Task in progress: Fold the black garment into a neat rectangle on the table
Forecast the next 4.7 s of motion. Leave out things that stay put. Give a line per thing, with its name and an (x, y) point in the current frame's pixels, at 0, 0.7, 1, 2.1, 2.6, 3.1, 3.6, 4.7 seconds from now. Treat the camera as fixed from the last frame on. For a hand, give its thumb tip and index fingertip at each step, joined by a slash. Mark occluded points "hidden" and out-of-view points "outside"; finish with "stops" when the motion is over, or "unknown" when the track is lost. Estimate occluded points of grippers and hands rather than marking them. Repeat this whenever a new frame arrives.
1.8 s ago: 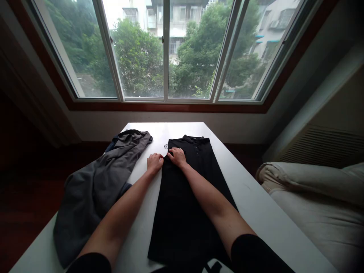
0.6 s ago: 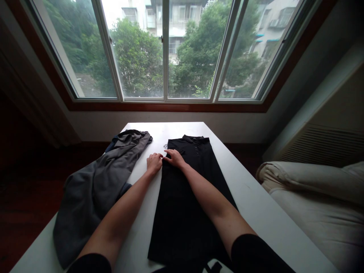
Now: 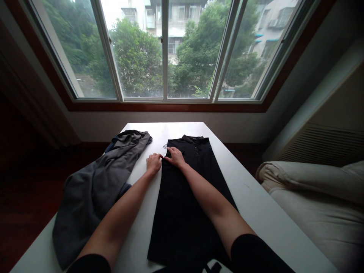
black garment: (190, 193) (189, 192) (189, 193) (191, 194) (192, 189) (200, 190) (205, 193) (200, 190)
left hand: (159, 158)/(162, 158) (161, 158)/(162, 159) (160, 158)/(161, 153) (169, 185)/(171, 174) (165, 244)/(174, 235) (193, 254)/(183, 243) (214, 272)/(210, 260) (198, 247)/(203, 218)
right hand: (166, 157)/(167, 149) (164, 152)/(168, 146) (175, 148)/(178, 143) (176, 146)/(175, 147) (165, 146)/(167, 142) (177, 135)/(176, 136) unknown

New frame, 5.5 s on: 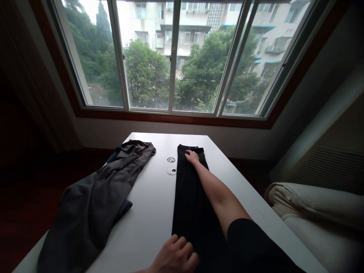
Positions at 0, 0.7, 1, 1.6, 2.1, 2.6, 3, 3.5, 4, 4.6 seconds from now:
black garment: (196, 202) (190, 202) (194, 201) (196, 202) (195, 206) (194, 200) (198, 214) stops
left hand: (195, 264)/(188, 260) (165, 255)/(165, 255) (183, 265)/(179, 258) (201, 261)/(206, 231) outside/(220, 263) (203, 271)/(215, 247) (197, 270)/(205, 241) outside outside outside
right hand: (187, 155)/(187, 152) (177, 143)/(176, 143) (183, 147)/(182, 147) (180, 161)/(181, 157) (175, 158)/(176, 154) (171, 156)/(173, 152) (200, 184)/(196, 179) outside/(232, 263) outside outside

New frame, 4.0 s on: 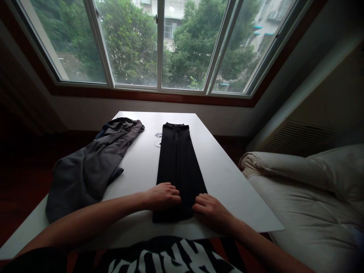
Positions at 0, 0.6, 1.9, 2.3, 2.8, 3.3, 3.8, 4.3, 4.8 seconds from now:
black garment: (179, 170) (179, 170) (178, 170) (178, 169) (178, 179) (178, 190) (174, 181) (174, 178) (174, 181)
left hand: (177, 205)/(175, 205) (177, 210)/(175, 206) (153, 203)/(169, 196) (163, 214)/(177, 198) (165, 217)/(181, 219) unknown
right hand: (195, 211)/(196, 213) (194, 210)/(195, 214) (210, 201)/(198, 191) (199, 206)/(187, 197) (202, 216)/(193, 216) (209, 168)/(196, 171) (186, 147)/(188, 150) (184, 146)/(184, 145) (180, 149)/(181, 149)

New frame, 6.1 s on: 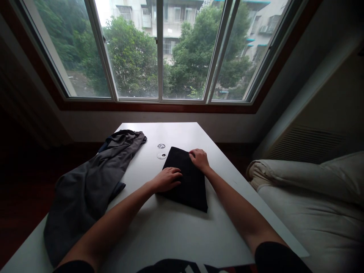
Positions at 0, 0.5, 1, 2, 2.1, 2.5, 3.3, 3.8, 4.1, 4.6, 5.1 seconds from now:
black garment: (184, 178) (183, 175) (178, 169) (168, 162) stops
left hand: (180, 183)/(184, 177) (180, 181)/(182, 173) (177, 174)/(177, 168) (166, 167)/(165, 161) (167, 168)/(165, 161) (177, 175)/(178, 168) (175, 175)/(177, 169) (176, 180)/(176, 167) (168, 170)/(171, 164) (164, 167)/(166, 162) (154, 161)/(153, 156)
right hand: (190, 155)/(190, 154) (179, 164)/(181, 157) (174, 160)/(174, 154) (176, 155)/(175, 151) (182, 156)/(181, 152) (184, 169)/(181, 167) (189, 179)/(184, 182) (181, 168)/(179, 164) (176, 180)/(172, 168) (174, 185)/(168, 175) (175, 184)/(172, 179)

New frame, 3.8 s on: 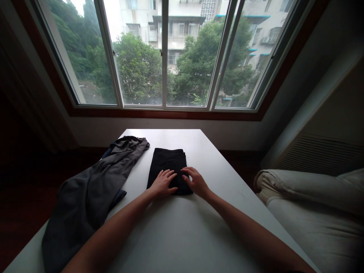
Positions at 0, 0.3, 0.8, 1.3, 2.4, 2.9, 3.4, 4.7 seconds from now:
left hand: (177, 189)/(178, 175) (170, 178)/(173, 172) (166, 175)/(168, 169) (156, 168)/(155, 163) (154, 177)/(159, 176) (153, 179)/(158, 183) (154, 180)/(157, 186) (171, 182)/(173, 174)
right hand: (184, 177)/(181, 172) (177, 189)/(174, 176) (176, 194)/(170, 184) (177, 193)/(173, 188) (177, 193)/(173, 187) (177, 193)/(173, 187) (177, 193)/(173, 187) (176, 193)/(175, 193)

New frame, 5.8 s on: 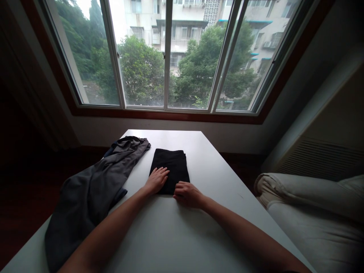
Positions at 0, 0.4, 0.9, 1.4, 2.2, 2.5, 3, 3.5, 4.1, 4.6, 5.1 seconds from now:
left hand: (167, 177)/(170, 172) (167, 177)/(170, 171) (167, 177)/(170, 172) (167, 177)/(170, 172) (180, 191)/(182, 181) (173, 183)/(172, 173) (172, 181)/(172, 173) (167, 175)/(166, 167) (165, 175)/(161, 167) (173, 183)/(170, 172) (181, 198)/(183, 182)
right hand: (174, 198)/(176, 199) (174, 201)/(173, 200) (174, 198)/(174, 199) (178, 190)/(181, 193) (186, 177)/(190, 183) stops

